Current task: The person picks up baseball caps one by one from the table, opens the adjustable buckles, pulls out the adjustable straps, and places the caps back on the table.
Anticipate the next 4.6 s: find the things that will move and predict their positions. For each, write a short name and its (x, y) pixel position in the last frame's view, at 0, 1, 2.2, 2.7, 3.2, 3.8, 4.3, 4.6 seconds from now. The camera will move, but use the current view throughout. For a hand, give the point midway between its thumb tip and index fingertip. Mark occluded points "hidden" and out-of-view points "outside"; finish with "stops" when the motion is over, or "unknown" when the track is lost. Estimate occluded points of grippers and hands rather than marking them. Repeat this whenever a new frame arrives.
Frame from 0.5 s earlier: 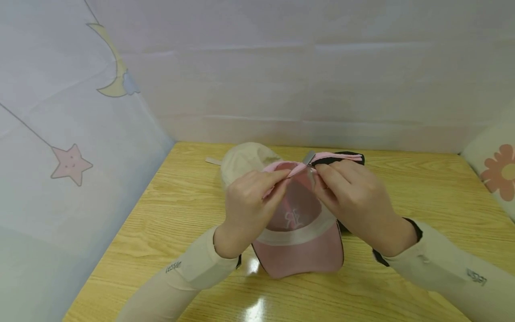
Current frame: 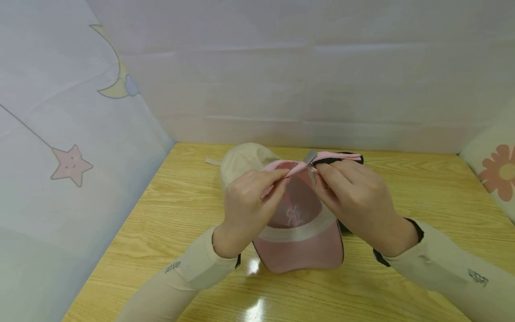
right hand: (325, 176) (327, 173) (327, 169) (326, 170) (329, 171) (330, 169) stops

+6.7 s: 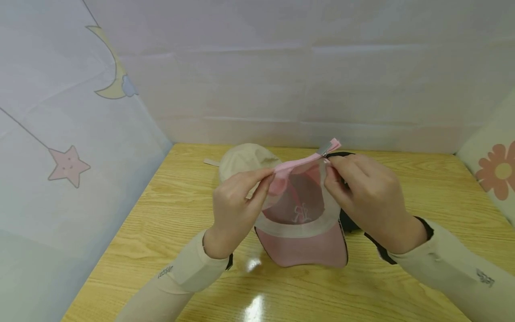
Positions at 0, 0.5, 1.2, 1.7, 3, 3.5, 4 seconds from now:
left hand: (279, 175) (277, 174) (273, 174) (266, 175) (282, 192) (268, 189) (266, 195)

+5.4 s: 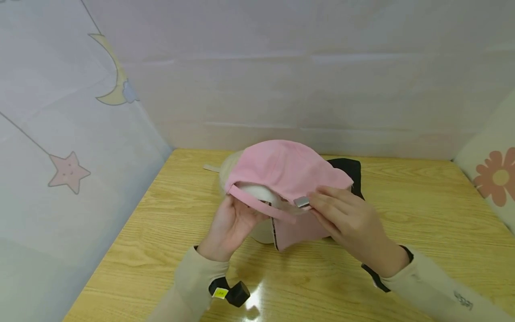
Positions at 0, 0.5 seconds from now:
left hand: (253, 174) (243, 176)

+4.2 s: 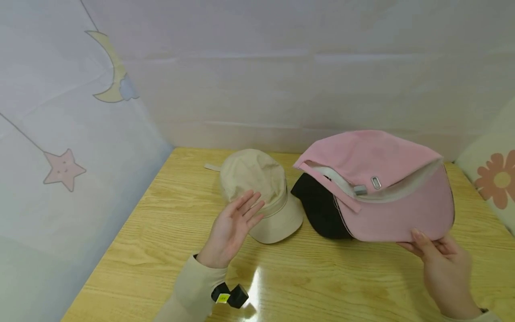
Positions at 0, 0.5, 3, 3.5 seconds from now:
pink baseball cap: (381, 184) (397, 187) (447, 203) (432, 195)
right hand: (419, 227) (436, 231) (505, 238) (497, 229)

